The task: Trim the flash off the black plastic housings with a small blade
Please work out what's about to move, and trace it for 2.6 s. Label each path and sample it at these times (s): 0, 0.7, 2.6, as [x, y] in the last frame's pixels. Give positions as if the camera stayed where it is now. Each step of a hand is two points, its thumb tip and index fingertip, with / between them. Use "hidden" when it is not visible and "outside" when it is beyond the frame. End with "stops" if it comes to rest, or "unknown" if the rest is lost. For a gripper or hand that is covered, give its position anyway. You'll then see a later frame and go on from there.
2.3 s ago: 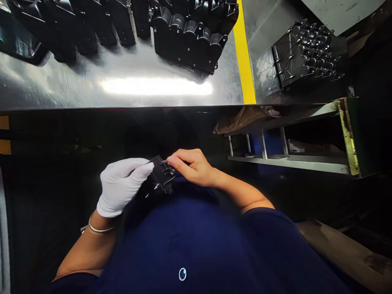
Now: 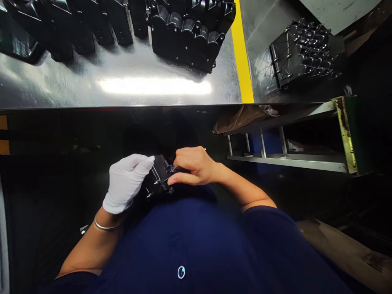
left hand: [154, 158]/[150, 166] [154, 152]/[149, 167] [151, 143]/[153, 161]
right hand: [167, 185]/[184, 174] [167, 179]/[181, 168] [172, 159]/[172, 164]

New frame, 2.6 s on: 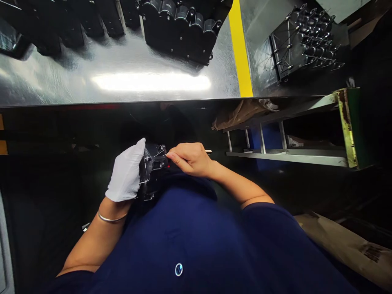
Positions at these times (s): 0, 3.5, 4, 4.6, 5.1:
black plastic housing: [153, 169] hidden [133, 158] [137, 148] [120, 156]
small blade with pale handle: [189, 153] outside stops
red air blow gun: hidden [162, 125] [198, 162] [202, 154] [189, 161]
right hand: [168, 156]/[169, 161] [154, 130]/[153, 119] [196, 172]/[205, 168] [199, 163]/[207, 159] [189, 172]/[197, 165]

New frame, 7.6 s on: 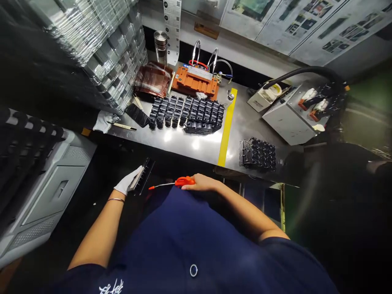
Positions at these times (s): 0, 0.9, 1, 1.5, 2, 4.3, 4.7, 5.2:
black plastic housing: [143, 176] [140, 166] [143, 166] [150, 170] [175, 168] hidden hidden hidden
red air blow gun: [183, 181] [171, 178] [170, 180] [182, 169] [218, 173] [183, 183] [174, 186] [182, 172]
black plastic housing: hidden hidden hidden hidden hidden [136, 178] [139, 173] [148, 179]
left hand: [143, 169]/[145, 172] [140, 157]/[139, 158] [143, 155]/[142, 156] [155, 163]/[152, 162] [179, 157]/[177, 160] [133, 169]/[135, 169] [138, 163]/[138, 165] [149, 170]/[147, 167]
right hand: [180, 183]/[191, 185] [168, 183]/[179, 184] [167, 185]/[178, 185] [179, 173]/[187, 176] [218, 179]/[225, 184] [179, 189]/[188, 190] [172, 193]/[182, 191] [178, 177]/[186, 178]

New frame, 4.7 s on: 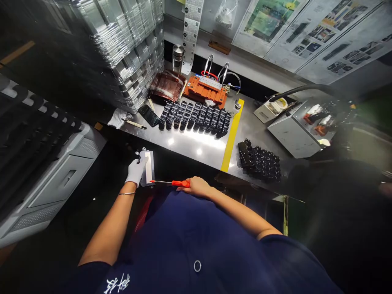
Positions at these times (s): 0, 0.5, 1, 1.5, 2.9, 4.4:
red air blow gun: [179, 184] [187, 171] [208, 180] [240, 185] [192, 182] [199, 171]
black plastic housing: [147, 167] [155, 173] [203, 157] [243, 143] [238, 145] [238, 145]
black plastic housing: hidden hidden hidden hidden [160, 172] [174, 165]
left hand: [146, 158]/[145, 160] [156, 166]/[154, 163] unknown
right hand: [176, 190]/[186, 190] [183, 175]/[190, 178] [207, 186]/[215, 191] [238, 188]/[240, 193] [189, 185]/[199, 187] [196, 173]/[201, 179]

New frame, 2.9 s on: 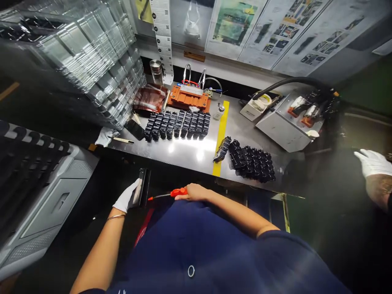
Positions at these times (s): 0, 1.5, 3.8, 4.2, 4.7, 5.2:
red air blow gun: [178, 193] [185, 180] [170, 193] [171, 187] [162, 198] [173, 183]
black plastic housing: [141, 188] [152, 182] [215, 150] stops
left hand: [141, 180]/[144, 183] [157, 176]/[155, 174] [133, 183]/[135, 183] [134, 184]/[135, 183] [138, 172]/[138, 173] [146, 177]/[146, 175]
right hand: [174, 197]/[186, 197] [181, 184]/[189, 188] [164, 197]/[173, 196] [166, 193]/[175, 194] [157, 204]/[169, 201] [168, 187]/[178, 188]

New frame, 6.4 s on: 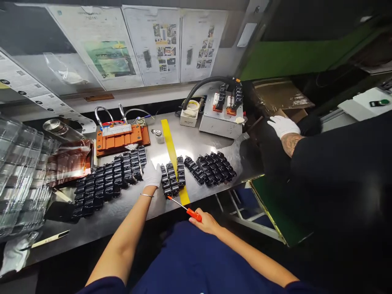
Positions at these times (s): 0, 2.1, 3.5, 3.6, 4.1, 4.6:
red air blow gun: [193, 214] [120, 281] [154, 241] [161, 235] [183, 217] [170, 217]
black plastic housing: hidden outside [105, 263] [112, 257] [156, 183] [155, 183]
left hand: [161, 164]/[155, 161] [72, 282]/[76, 280] [111, 269]/[108, 264] [114, 265]/[111, 256] [153, 171]/[148, 172] [149, 182]/[144, 181]
right hand: [190, 218]/[194, 218] outside/[133, 275] [146, 254]/[162, 248] [154, 245]/[168, 241] [182, 222]/[188, 218] [170, 223]/[175, 217]

